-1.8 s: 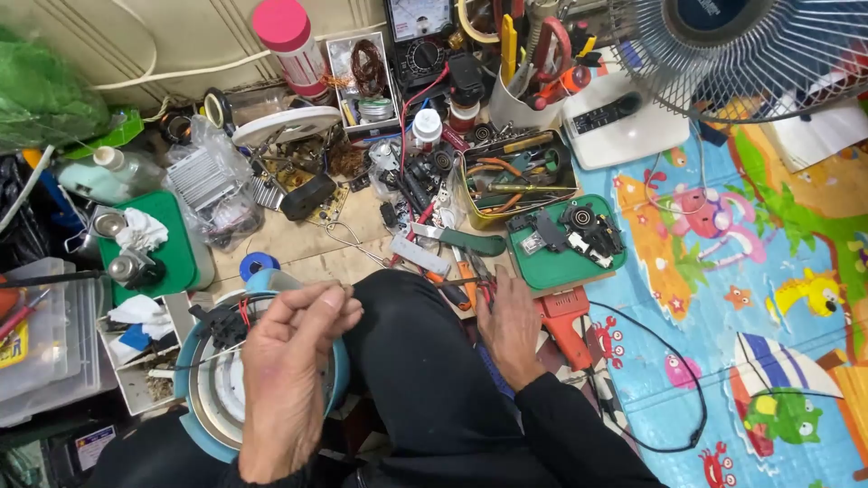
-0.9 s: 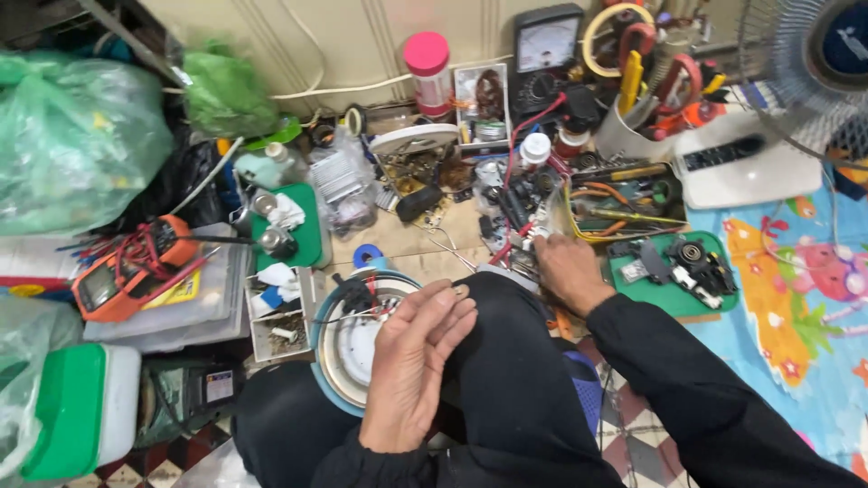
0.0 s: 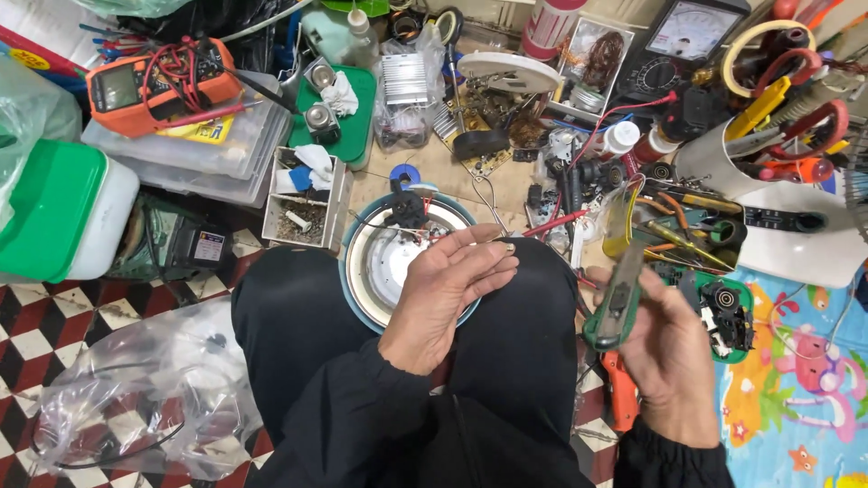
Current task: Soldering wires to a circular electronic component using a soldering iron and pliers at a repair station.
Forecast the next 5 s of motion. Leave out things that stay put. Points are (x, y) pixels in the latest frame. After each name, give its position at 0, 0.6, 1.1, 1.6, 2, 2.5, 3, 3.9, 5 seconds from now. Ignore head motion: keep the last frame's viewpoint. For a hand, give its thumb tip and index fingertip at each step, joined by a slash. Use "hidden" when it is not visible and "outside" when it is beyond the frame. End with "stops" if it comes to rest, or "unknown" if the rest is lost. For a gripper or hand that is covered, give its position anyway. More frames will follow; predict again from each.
green utility knife: (620, 296) (759, 313) (620, 285) (593, 306) (584, 335) (583, 328) (585, 323) (566, 339) (566, 345)
small metal terminal: (509, 248) (528, 261) (493, 267) (494, 274) (491, 277) stops
left hand: (498, 247)/(502, 230) (520, 257)/(523, 240) (485, 266)/(489, 245) (484, 270)/(488, 249) (484, 272)/(484, 255) (483, 272)/(482, 256) stops
right hand: (641, 279)/(623, 269) (694, 309)/(702, 295) (531, 277)/(543, 273) (504, 282)/(522, 277) (509, 283)/(508, 281) (508, 284)/(505, 288) (514, 278)/(509, 286) (503, 286)/(500, 287) (511, 287)/(503, 290)

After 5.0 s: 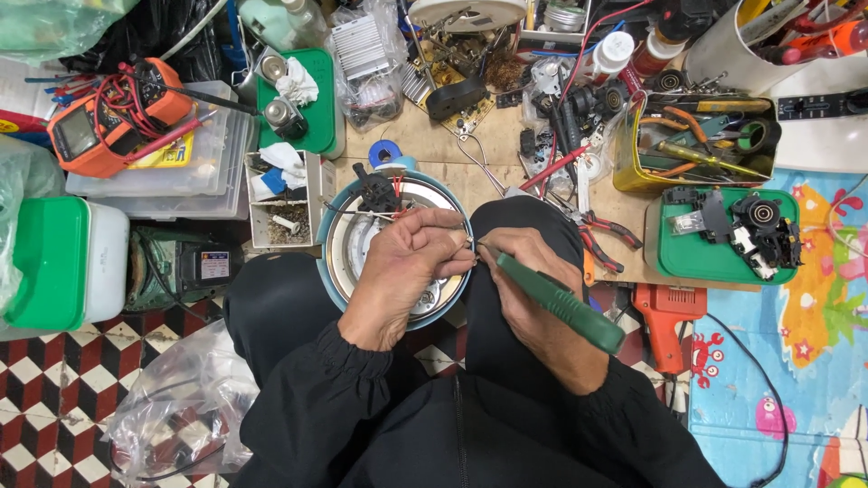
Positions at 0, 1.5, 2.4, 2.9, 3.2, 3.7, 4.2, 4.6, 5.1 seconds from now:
green utility knife: (555, 298) (561, 292) (567, 284) (568, 287) (581, 280) (571, 283) (570, 280) (571, 290) (571, 295)

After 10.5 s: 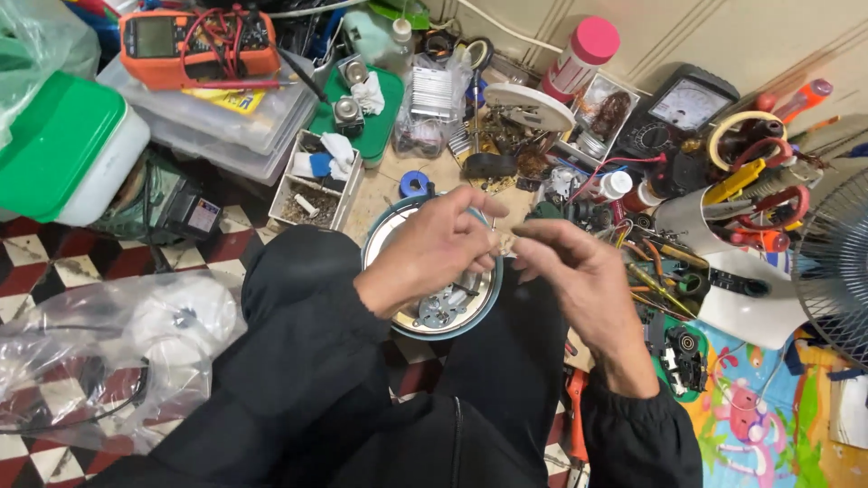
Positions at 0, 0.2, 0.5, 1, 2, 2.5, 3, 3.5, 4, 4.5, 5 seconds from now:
small metal terminal: (503, 244) (499, 231) (538, 206) (505, 232) (499, 232) (492, 230) stops
left hand: (489, 238)/(497, 212) (491, 221)/(505, 195) (501, 190)/(516, 176) (470, 232)/(475, 216) (474, 234)/(486, 229) (471, 232)/(481, 227) (478, 233)/(482, 228) (476, 230)/(480, 229) (480, 236)/(486, 234) stops
right hand: (517, 242)/(512, 228) (503, 236)/(502, 223) (545, 215)/(546, 203) (513, 227)/(514, 212) (506, 231)/(509, 223) (500, 230)/(506, 221) (503, 230)/(508, 220) (500, 230)/(506, 219) stops

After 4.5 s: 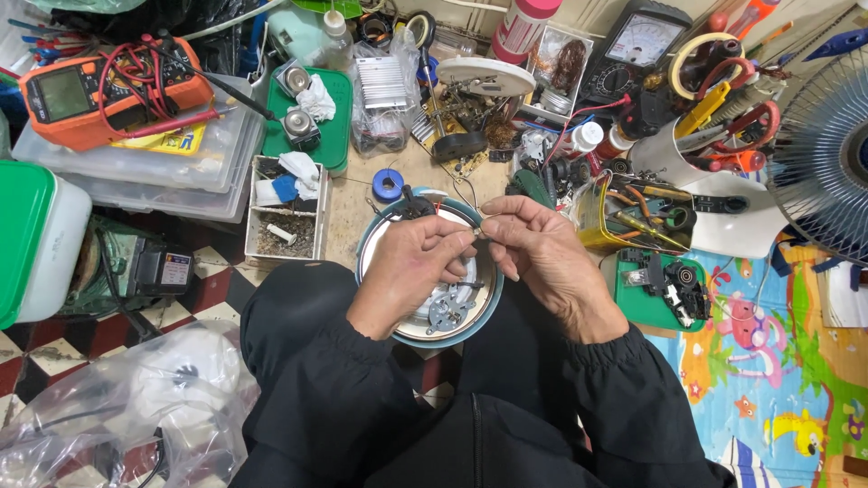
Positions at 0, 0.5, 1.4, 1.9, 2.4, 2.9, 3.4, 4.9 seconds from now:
red-handled long-nose pliers: hidden hidden hidden (556, 274) (569, 278) (587, 278) (531, 248) (529, 248)
small metal terminal: (479, 230) (477, 231) (480, 234) (462, 227) (464, 224) (467, 222) stops
left hand: (468, 235)/(474, 234) (467, 235)/(472, 234) (472, 239)/(474, 237) (460, 229)/(458, 229) (459, 222)/(465, 231) stops
right hand: (485, 226)/(485, 209) (484, 226)/(485, 211) (492, 215)/(488, 202) (550, 291)/(567, 268) (567, 293)/(564, 285) (568, 297)/(572, 296) (543, 267)/(531, 230) (546, 269)/(524, 223)

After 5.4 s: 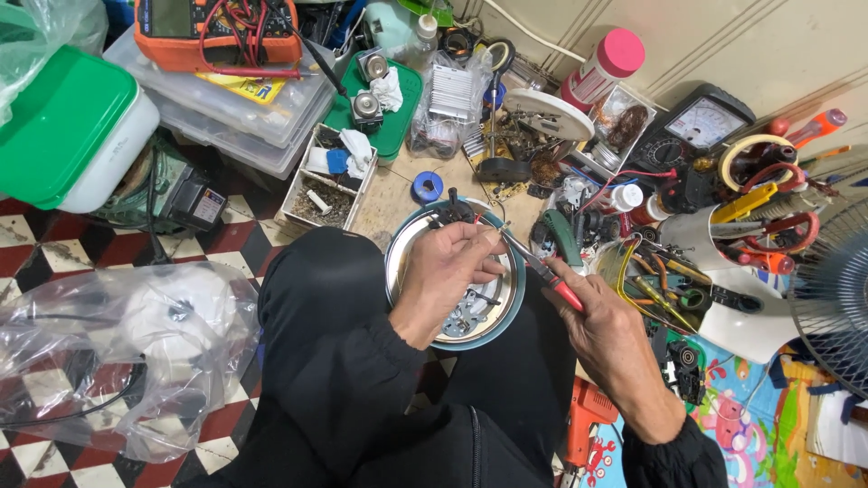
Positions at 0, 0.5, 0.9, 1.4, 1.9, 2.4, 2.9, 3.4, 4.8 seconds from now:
red-handled long-nose pliers: (553, 281) (548, 275) (546, 267) (543, 267) (542, 268) (541, 271) (535, 285) (537, 288) (539, 293)
left hand: (494, 232)/(499, 238) (482, 237)/(504, 215) (488, 220)/(508, 214) (485, 217)/(502, 210) (484, 227)/(499, 213) (483, 230)/(497, 213) (496, 248)/(490, 228) (492, 246)/(491, 223) (493, 248)/(497, 235)
right hand: (550, 301)/(550, 258) (550, 285)/(540, 252) (549, 278)/(537, 246) (545, 278)/(535, 245) (542, 281)/(534, 248) (536, 283)/(530, 251) (531, 298)/(532, 271) (532, 301)/(533, 275) (538, 305)/(536, 277)

